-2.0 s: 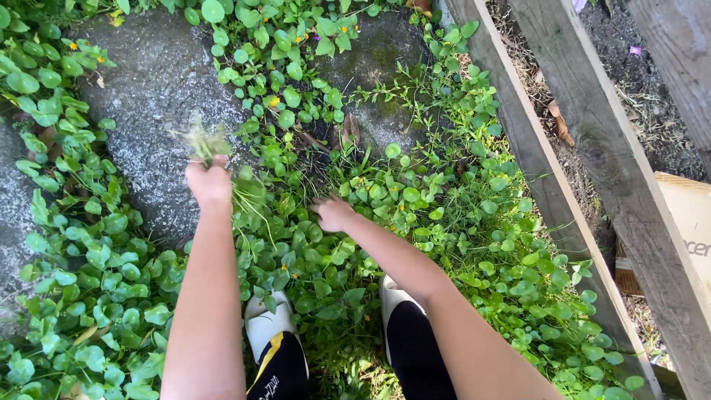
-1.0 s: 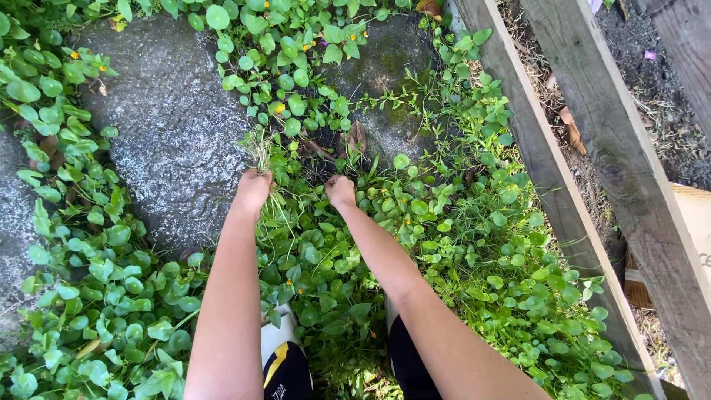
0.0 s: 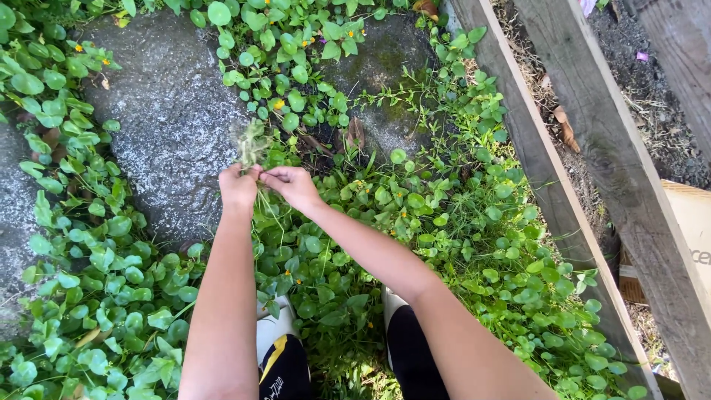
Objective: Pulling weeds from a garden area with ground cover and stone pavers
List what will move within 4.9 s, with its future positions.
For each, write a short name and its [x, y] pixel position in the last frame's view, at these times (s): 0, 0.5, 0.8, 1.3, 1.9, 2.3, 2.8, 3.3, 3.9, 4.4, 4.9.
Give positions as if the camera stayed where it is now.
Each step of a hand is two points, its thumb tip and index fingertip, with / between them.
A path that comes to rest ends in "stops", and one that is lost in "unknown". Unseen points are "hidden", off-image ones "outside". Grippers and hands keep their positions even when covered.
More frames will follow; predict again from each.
bunch of pulled weeds: [250, 159] [223, 163] [230, 163] [242, 164] [247, 164] [248, 165] [247, 165] [258, 158] [236, 162] [249, 164] [248, 166]
left hand: [253, 167]/[255, 162] [233, 175]/[236, 178] [241, 174]/[228, 171] [246, 175]/[246, 174] [253, 173]/[245, 171] [255, 172]/[241, 171] [254, 175]/[245, 172] [261, 169]/[254, 164] [247, 173]/[243, 170] [258, 173]/[245, 170] [257, 174]/[248, 172]
right hand: [265, 179]/[261, 177] [306, 189]/[286, 171] [322, 187]/[321, 179] [304, 183]/[299, 170] [299, 180]/[292, 171] [300, 182]/[305, 183] [303, 180]/[302, 180] [278, 164]/[276, 158] [275, 184]/[270, 185] [306, 176]/[307, 178] [300, 187]/[298, 186]

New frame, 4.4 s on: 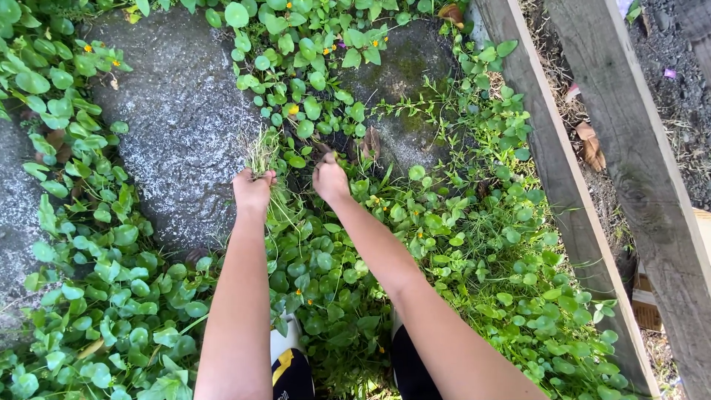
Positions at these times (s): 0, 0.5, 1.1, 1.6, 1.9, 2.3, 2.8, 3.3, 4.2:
bunch of pulled weeds: [259, 164] [258, 166] [258, 167] [260, 166] [260, 164] [258, 161] [231, 162] [252, 166] [260, 167]
thin pale weed stem: hidden hidden hidden [311, 176] [297, 168] [270, 169] hidden hidden hidden
left hand: [268, 174]/[255, 170] [268, 175]/[258, 172] [269, 176]/[257, 174] [269, 177]/[261, 175] [269, 173]/[262, 172] [263, 172]/[261, 173] [239, 168]/[238, 165] [259, 175]/[246, 170] [268, 177]/[266, 175]
right hand: [316, 178]/[317, 179] [309, 188]/[307, 186] [317, 185]/[317, 184] [308, 181]/[307, 179] [307, 176]/[305, 173] [275, 178]/[274, 177] [307, 186]/[293, 180] [312, 173]/[312, 165] [313, 183]/[312, 184]

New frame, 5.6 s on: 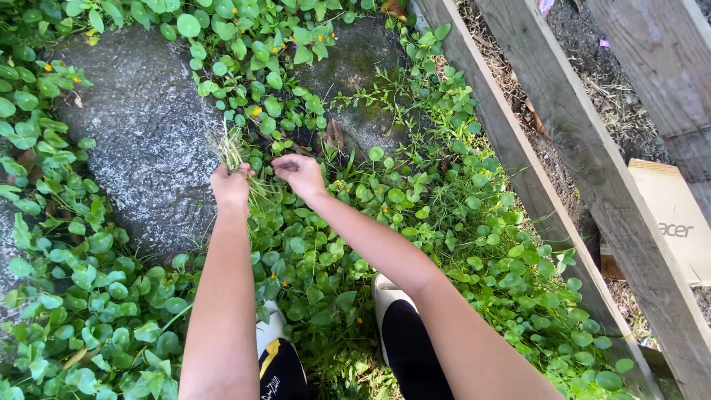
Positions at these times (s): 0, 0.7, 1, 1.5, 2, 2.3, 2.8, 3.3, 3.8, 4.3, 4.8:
bunch of pulled weeds: [234, 159] [176, 165] [179, 167] [174, 167] stops
leafy weed sprig: hidden hidden hidden hidden hidden hidden [299, 159] [274, 181] [202, 181] hidden hidden
left hand: [241, 165]/[240, 164] [185, 180]/[175, 171] [192, 180]/[179, 172] [200, 173]/[170, 161] [224, 175]/[212, 167] [235, 182]/[230, 176] [248, 178]/[245, 174] [271, 173]/[271, 171] [203, 177]/[196, 173] [233, 165]/[220, 159] [237, 169]/[228, 164]
right hand: [276, 172]/[272, 162] [288, 162]/[281, 153] [264, 172]/[257, 165] [262, 186]/[253, 155] [275, 176]/[282, 187] [282, 177]/[279, 189] [305, 163]/[302, 176] [292, 180]/[271, 156] [284, 180]/[262, 173] [275, 173]/[265, 164] [295, 179]/[298, 173]

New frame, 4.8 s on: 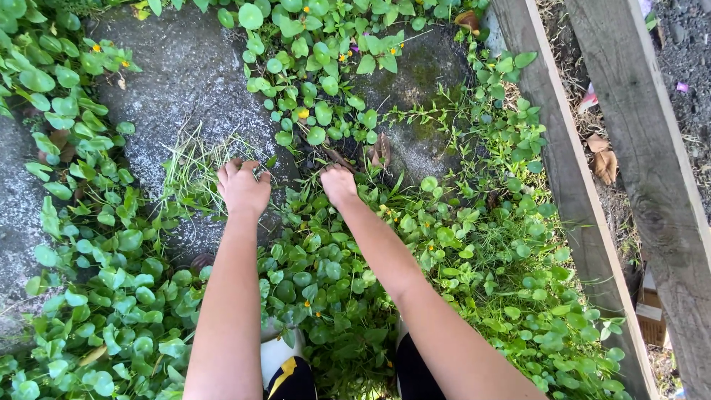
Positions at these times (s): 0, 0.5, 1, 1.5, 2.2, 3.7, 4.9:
small weed stem: hidden [319, 173] [310, 185] [314, 173] [211, 154] hidden hidden
left hand: [269, 175]/[259, 167] [272, 176]/[265, 169] [290, 192]/[287, 181] [313, 176]/[316, 171] [213, 166]/[211, 159] [277, 190]/[275, 187] [276, 191]/[277, 189]
right hand: [323, 186]/[327, 180] [323, 196]/[320, 190] [327, 191]/[326, 193] [315, 175]/[310, 177] [303, 187]/[297, 184] [319, 190]/[309, 179] [316, 206]/[314, 204]

